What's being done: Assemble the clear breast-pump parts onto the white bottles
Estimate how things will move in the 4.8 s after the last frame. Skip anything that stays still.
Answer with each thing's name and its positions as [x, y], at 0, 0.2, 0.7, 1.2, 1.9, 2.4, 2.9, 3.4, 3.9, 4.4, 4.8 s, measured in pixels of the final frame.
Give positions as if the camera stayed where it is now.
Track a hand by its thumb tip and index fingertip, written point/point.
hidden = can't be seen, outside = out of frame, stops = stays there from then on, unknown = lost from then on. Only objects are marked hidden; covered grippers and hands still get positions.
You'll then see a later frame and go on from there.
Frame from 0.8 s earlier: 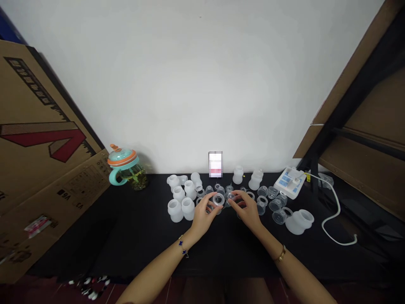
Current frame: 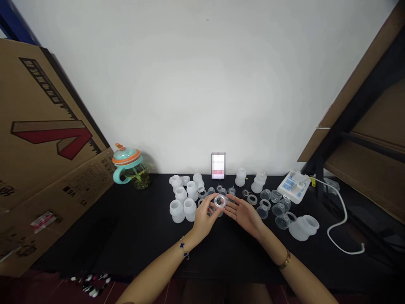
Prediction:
translucent white screw ring: [220, 201] [220, 201] [221, 202] [222, 203] [223, 205] [224, 206] [224, 206] [225, 207] [225, 206] [222, 209] [224, 213]
clear silicone nipple: [226, 201] [225, 201] [221, 202] [222, 203] [223, 205] [223, 206] hidden hidden hidden [222, 208] [223, 211]
left hand: [221, 207]/[218, 195] [221, 206]/[219, 195] [221, 207]/[220, 196] [222, 208]/[221, 197] [223, 210]/[222, 199] [225, 212]/[225, 200] [223, 210]/[226, 207] [223, 210]/[227, 207] [223, 209]/[225, 208] [219, 205]/[222, 205] [220, 206]/[222, 207]
right hand: [235, 198]/[227, 195] [234, 198]/[225, 197] [232, 199]/[225, 197] [233, 198]/[225, 198] [232, 201]/[224, 199] [227, 206]/[224, 201] [227, 207]/[225, 202] [227, 208]/[225, 203] [227, 208]/[224, 203] [223, 216]/[221, 203] [222, 216]/[219, 208]

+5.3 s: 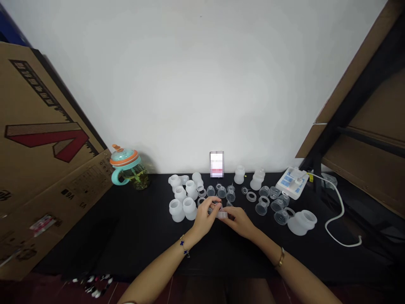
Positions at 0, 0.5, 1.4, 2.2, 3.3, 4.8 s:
translucent white screw ring: [222, 215] [226, 206] stops
clear silicone nipple: [222, 211] [226, 203] stops
right hand: [220, 217]/[219, 219] [222, 208]/[224, 217] [224, 208]/[223, 211] [225, 210]/[223, 212] [224, 210]/[227, 216] [224, 211]/[229, 216]

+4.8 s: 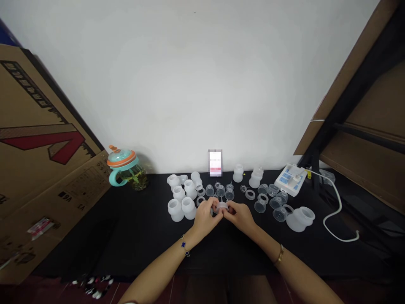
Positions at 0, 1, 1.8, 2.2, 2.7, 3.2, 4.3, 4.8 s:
left hand: [219, 209]/[219, 206] [220, 210]/[219, 207] [219, 210]/[219, 207] [219, 208]/[220, 206] [219, 206]/[219, 197] [218, 206]/[219, 203] stops
right hand: [223, 210]/[228, 215] [223, 209]/[229, 215] [223, 209]/[229, 215] [224, 209]/[228, 215] [224, 206]/[224, 208] [223, 207]/[222, 207] [224, 208]/[226, 212] [224, 209]/[226, 212]

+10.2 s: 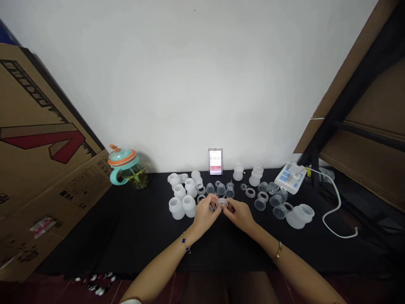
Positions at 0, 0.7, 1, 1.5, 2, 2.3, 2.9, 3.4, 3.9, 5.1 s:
right hand: [224, 206]/[229, 212] [224, 206]/[228, 212] [224, 206]/[228, 212] [224, 206]/[228, 213] [223, 205]/[222, 205] [223, 205]/[223, 205] [224, 204]/[224, 206] [224, 205]/[224, 208] [223, 205]/[225, 209] [224, 206]/[226, 211]

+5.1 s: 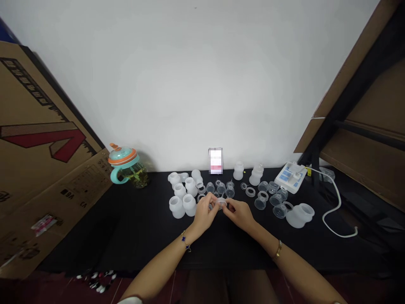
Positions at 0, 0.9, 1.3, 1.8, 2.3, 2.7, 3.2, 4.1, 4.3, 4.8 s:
right hand: [224, 205]/[226, 210] [223, 204]/[222, 201] [223, 205]/[223, 202] [224, 203]/[224, 203] [224, 203]/[224, 205] stops

